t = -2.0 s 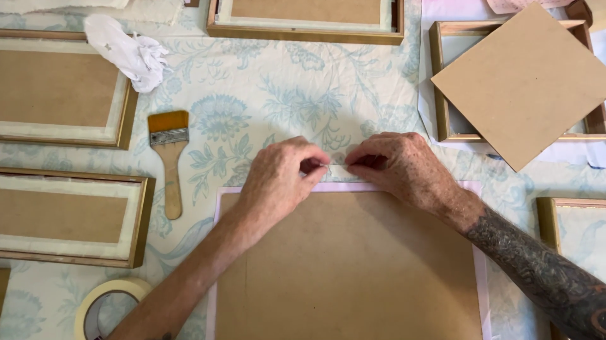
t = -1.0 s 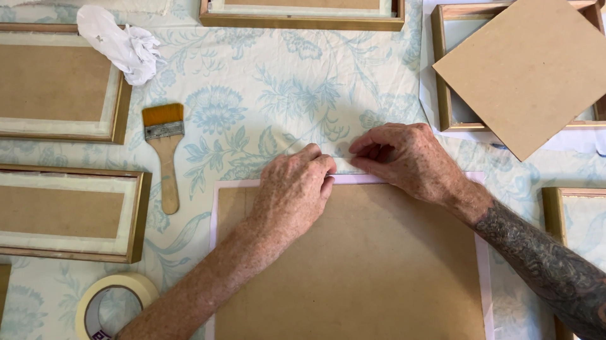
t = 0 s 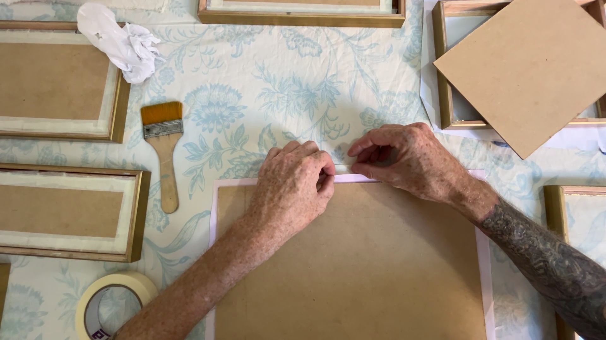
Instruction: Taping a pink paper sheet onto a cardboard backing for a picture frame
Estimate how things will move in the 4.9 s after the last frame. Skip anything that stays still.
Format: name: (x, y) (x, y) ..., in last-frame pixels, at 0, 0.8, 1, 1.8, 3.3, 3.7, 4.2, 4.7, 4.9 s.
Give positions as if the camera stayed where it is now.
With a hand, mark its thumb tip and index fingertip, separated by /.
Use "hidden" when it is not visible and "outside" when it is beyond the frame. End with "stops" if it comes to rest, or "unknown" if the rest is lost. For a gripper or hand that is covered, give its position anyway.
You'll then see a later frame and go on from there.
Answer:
left hand: (328, 176)/(326, 180) (327, 176)/(324, 178) (326, 177)/(326, 172) (359, 218)/(349, 179) (355, 223)/(339, 177) (354, 217)/(339, 175) (348, 214)/(333, 176) (338, 176)/(338, 164) (343, 174)/(340, 168)
right hand: (354, 172)/(351, 158) (354, 173)/(351, 159) (355, 173)/(351, 158) (352, 172)/(351, 159) (373, 186)/(359, 174) (378, 182)/(365, 168) (381, 176)/(368, 165) (358, 178)/(355, 164) (354, 182)/(351, 168)

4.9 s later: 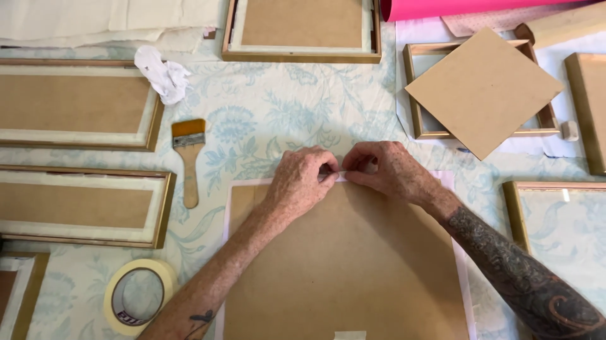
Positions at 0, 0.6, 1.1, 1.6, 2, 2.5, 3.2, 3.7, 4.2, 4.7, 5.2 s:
pink paper sheet: (342, 178) (340, 178) (335, 176) (331, 180) (329, 179) (330, 180) (337, 178) (339, 179) (340, 185) stops
short strip of masking tape: (342, 173) (338, 171) (341, 173) (335, 174) (333, 172) (334, 173) (338, 173) (340, 175) (339, 185) (340, 187) (339, 190)
left hand: (337, 177)/(334, 172) (335, 176)/(335, 171) (337, 201)/(342, 195) (349, 236)/(348, 207) (361, 239)/(348, 207) (361, 238)/(347, 207) (328, 180)/(332, 163) (332, 179)/(330, 176) (331, 184)/(330, 184) (332, 186)/(329, 188) (333, 189)/(329, 192)
right hand: (346, 180)/(343, 170) (346, 178)/(344, 170) (346, 180)/(346, 171) (340, 177)/(340, 170) (338, 177)/(339, 172) (338, 176)/(341, 172) (346, 180)/(346, 172) (345, 178)/(348, 172) (348, 186)/(348, 179) (349, 189)/(348, 184) (351, 191)/(348, 187)

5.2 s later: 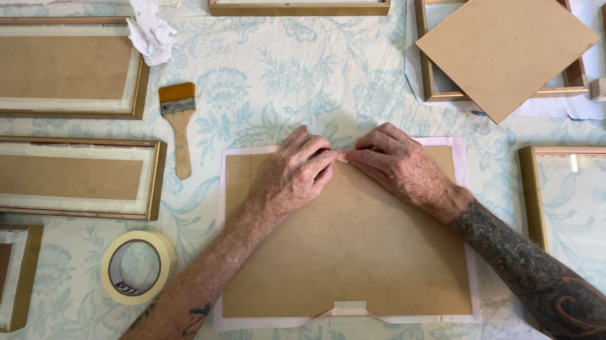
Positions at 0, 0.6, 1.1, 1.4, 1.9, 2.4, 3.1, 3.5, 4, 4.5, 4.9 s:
large brown cardboard backing: (344, 229) (344, 229) (344, 229) (344, 229) (344, 229) (344, 229) (344, 229) (349, 233) (354, 230) (359, 211) (353, 202)
pink paper sheet: (342, 154) (344, 154) (346, 153) (346, 153) (345, 154) (348, 157) (334, 157) (335, 158) (342, 152) (425, 159) (430, 189)
short strip of masking tape: (342, 159) (343, 162) (347, 162) (347, 162) (344, 161) (347, 164) (343, 166) (347, 165) (356, 159) (428, 187) (425, 203)
left hand: (335, 158)/(330, 161) (336, 169)/(333, 163) (341, 195)/(340, 161) (339, 195)/(333, 165) (339, 195)/(335, 164) (336, 195)/(335, 169) (334, 324)/(343, 319) (335, 328)/(344, 323) (343, 327)/(347, 320) (275, 226)/(275, 223) (262, 197)/(260, 186)
right hand: (354, 160)/(351, 156) (352, 171)/(353, 165) (352, 171)/(348, 159) (361, 177)/(362, 165) (357, 176)/(352, 167) (363, 182)/(363, 169) (359, 159)/(344, 147) (365, 160)/(350, 146) (367, 154)/(355, 151) (419, 208)/(435, 176) (446, 234)/(439, 200)

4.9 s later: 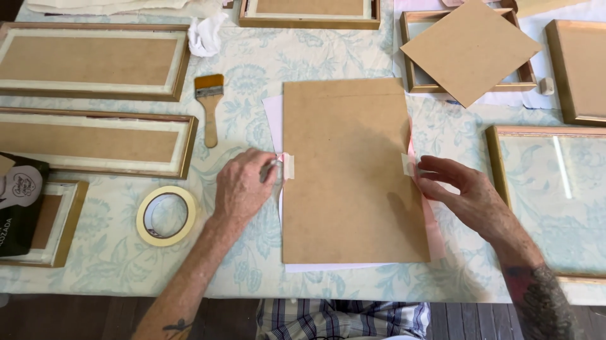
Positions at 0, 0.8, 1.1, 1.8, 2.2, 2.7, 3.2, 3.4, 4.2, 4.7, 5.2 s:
large brown cardboard backing: (349, 168) (343, 172) (327, 177) (326, 179) (325, 181) (325, 181) (327, 194) stops
pink paper sheet: (413, 157) (407, 166) (393, 177) (394, 181) (393, 184) (392, 182) (394, 195) (395, 200) (396, 198) (394, 195) (393, 190)
short strip of masking tape: (408, 165) (401, 168) (385, 179) (385, 181) (385, 182) (385, 182) (387, 194) (388, 198) (388, 198) (388, 197) (387, 193)
left hand: (274, 163)/(274, 154) (268, 94)/(264, 94) (260, 90)/(260, 85) (261, 80)/(264, 76) (310, 99)/(312, 96) (330, 101)/(324, 94) (332, 87)/(320, 97) (324, 90)/(321, 93) (285, 116)/(288, 105) (339, 290)/(336, 277) (332, 297)/(342, 288)
right hand: (423, 182)/(419, 161) (392, 125)/(399, 101) (388, 103)/(384, 85) (375, 87)/(377, 86) (373, 87)/(377, 82) (371, 85)/(378, 79) (377, 92)/(385, 93) (381, 95)/(390, 94) (361, 107)/(360, 97) (339, 102)/(339, 101) (393, 166)/(391, 167)

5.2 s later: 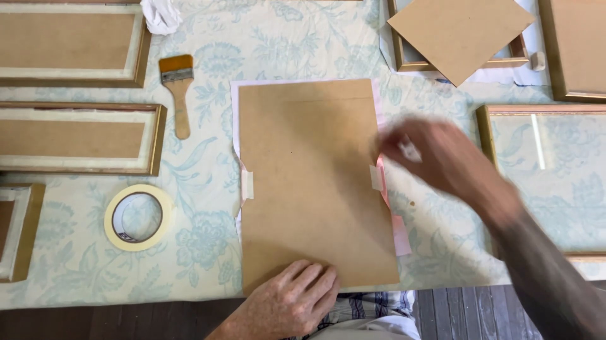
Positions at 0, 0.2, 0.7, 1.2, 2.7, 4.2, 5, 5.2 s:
pink paper sheet: (383, 177) (382, 175) (375, 171) (376, 164) (381, 170) (381, 176) (379, 179) (379, 180)
left hand: (322, 293)/(332, 282) (331, 313)/(338, 303) (318, 283)/(336, 268) (336, 304)/(344, 297) (223, 96)/(226, 87) (239, 82)/(239, 83) (291, 88)/(291, 86) (293, 83)/(293, 79)
right hand: (381, 151)/(380, 152) (431, 261)/(424, 249) (407, 266)/(403, 253) (372, 298)/(377, 277) (361, 74)/(352, 70) (372, 78)/(371, 75) (357, 74)/(361, 69) (356, 72)/(362, 71)

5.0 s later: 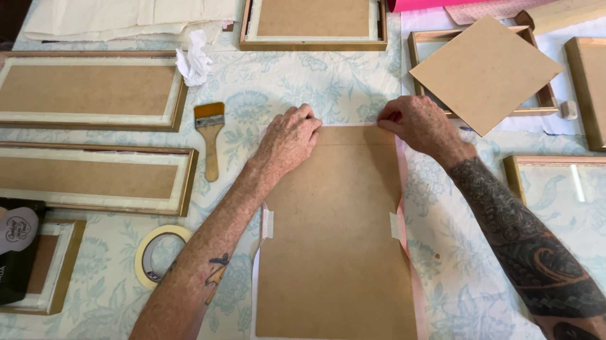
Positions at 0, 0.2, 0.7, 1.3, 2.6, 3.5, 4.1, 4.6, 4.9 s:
large brown cardboard backing: (331, 226) (331, 226) (331, 226) (331, 226) (335, 227) (335, 208) stops
pink paper sheet: (401, 225) (402, 226) (402, 225) (404, 226) (403, 227) (400, 213) stops
short strip of masking tape: (395, 226) (395, 226) (395, 226) (395, 226) (398, 230) (396, 208) stops
left hand: (316, 136)/(315, 133) (317, 131)/(317, 126) (335, 124)/(336, 122) (334, 131)/(332, 129) (290, 122)/(288, 123) (289, 114)/(286, 93) (278, 183)/(272, 161) (268, 252)/(270, 240) (272, 328)/(276, 311)
right hand: (380, 124)/(384, 119) (379, 122)/(385, 119) (379, 124)/(385, 120) (374, 126)/(377, 122) (382, 122)/(386, 117) (388, 104)/(391, 98) (384, 182)/(394, 152) (397, 234)/(398, 211) (391, 313)/(386, 271)

